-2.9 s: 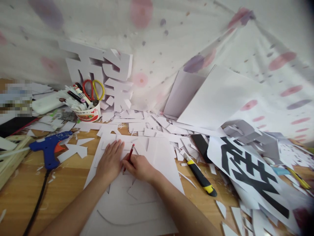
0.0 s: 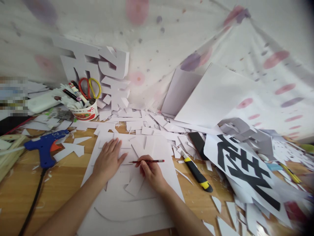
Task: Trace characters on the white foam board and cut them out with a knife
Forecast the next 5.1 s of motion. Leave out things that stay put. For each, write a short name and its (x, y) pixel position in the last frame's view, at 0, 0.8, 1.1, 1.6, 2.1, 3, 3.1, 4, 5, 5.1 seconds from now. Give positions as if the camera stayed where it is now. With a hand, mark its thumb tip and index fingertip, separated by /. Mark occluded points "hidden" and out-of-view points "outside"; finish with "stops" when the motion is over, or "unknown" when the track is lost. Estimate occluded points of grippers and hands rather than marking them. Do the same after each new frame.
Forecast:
red pencil: (147, 161) (139, 156) (138, 155) (137, 156) (140, 160) (149, 156) (150, 160) (146, 169) stops
left hand: (126, 153)/(121, 142) (126, 153)/(121, 142) (126, 153)/(121, 142) (129, 158)/(121, 142) (129, 158)/(120, 142) (130, 158)/(121, 142) (130, 158)/(121, 142) (125, 153)/(121, 142) (130, 175)/(124, 155) (131, 176)/(125, 155)
right hand: (142, 161)/(138, 163) (136, 154)/(134, 152) (135, 153)/(133, 151) (135, 155)/(134, 155) (139, 159)/(139, 161) (144, 150)/(139, 151) (145, 155)/(141, 155) (141, 165)/(140, 167) stops

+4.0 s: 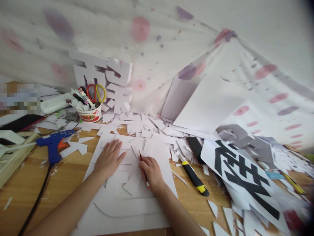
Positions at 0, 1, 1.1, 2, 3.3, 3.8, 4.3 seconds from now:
red pencil: (144, 169) (144, 170) (144, 170) (144, 169) (130, 163) (133, 153) (129, 155)
left hand: (125, 153)/(121, 142) (128, 174)/(124, 155) (129, 175)/(124, 155) (129, 183)/(124, 156) unknown
right hand: (140, 166)/(138, 167) (140, 166)/(139, 167) (140, 166)/(138, 167) (141, 166)/(137, 165) (127, 165)/(131, 171) (130, 158)/(134, 159) (129, 158)/(132, 159)

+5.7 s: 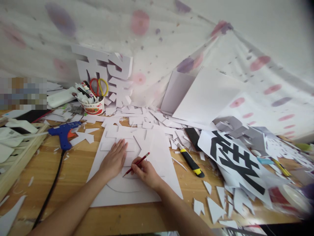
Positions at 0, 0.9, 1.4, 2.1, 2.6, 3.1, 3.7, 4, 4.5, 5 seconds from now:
red pencil: (137, 165) (136, 162) (137, 177) (128, 154) (134, 154) (134, 154) (135, 158) (142, 168) (138, 171) (136, 166)
right hand: (132, 166)/(131, 169) (132, 163)/(129, 167) (132, 175)/(130, 176) (124, 158)/(127, 158) (130, 154)/(132, 158) (130, 154)/(132, 159) (129, 161)/(131, 165) (136, 168)/(134, 173) (132, 171)/(130, 177) (132, 168)/(130, 176)

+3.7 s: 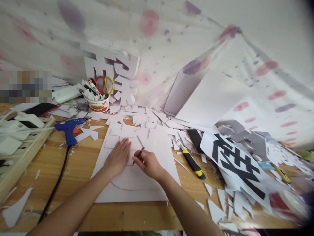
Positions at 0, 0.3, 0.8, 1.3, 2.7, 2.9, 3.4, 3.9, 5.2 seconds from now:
red pencil: (139, 156) (146, 167) (142, 169) (140, 165) (174, 167) (174, 167) (178, 164) (144, 184) (150, 192)
left hand: (129, 151)/(131, 143) (129, 151)/(131, 143) (130, 152)/(131, 142) (133, 155)/(131, 143) stops
right hand: (133, 159)/(135, 163) (141, 167)/(138, 171) (137, 169)/(133, 175) (136, 166)/(134, 174) (171, 168)/(171, 176) (172, 168)/(171, 175) (172, 165)/(172, 174) (141, 184)/(135, 181) (148, 187)/(145, 190)

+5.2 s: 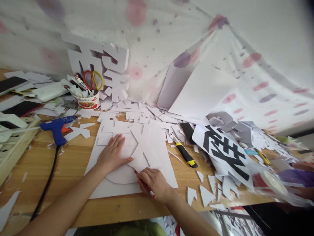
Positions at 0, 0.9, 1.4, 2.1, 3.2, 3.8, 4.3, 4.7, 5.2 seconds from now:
red pencil: (144, 184) (153, 167) (152, 164) (156, 157) (159, 162) (150, 155) (151, 153) (152, 154) (155, 162)
left hand: (132, 157)/(124, 138) (132, 158)/(125, 138) (132, 158)/(125, 138) (132, 158)/(125, 138) (132, 158)/(124, 138) (132, 158)/(124, 138) (142, 145)/(142, 138) (143, 146)/(143, 137) (145, 149)/(142, 137)
right hand: (142, 179)/(139, 183) (148, 165)/(147, 169) (148, 161)/(147, 166) (151, 155)/(150, 158) (155, 161)/(151, 161) (150, 157)/(145, 154) (150, 151)/(146, 149) (152, 150)/(148, 149) (151, 161)/(147, 160)

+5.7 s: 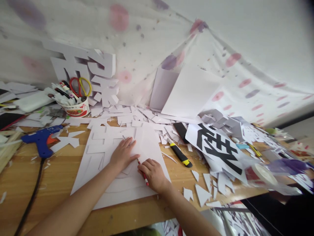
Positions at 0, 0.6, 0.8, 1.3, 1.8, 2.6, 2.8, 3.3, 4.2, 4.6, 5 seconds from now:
red pencil: (143, 172) (160, 170) (162, 168) (153, 183) (164, 170) (161, 169) (163, 166) (166, 162) (154, 147) (153, 148) (155, 149)
right hand: (139, 170)/(138, 170) (154, 170)/(151, 172) (158, 168)/(154, 171) (148, 181)/(144, 181) (159, 169)/(155, 172) (157, 168)/(153, 173) (159, 164)/(156, 169) (164, 160)/(161, 163) (151, 145)/(147, 147) (150, 146)/(147, 147) (152, 148)/(149, 151)

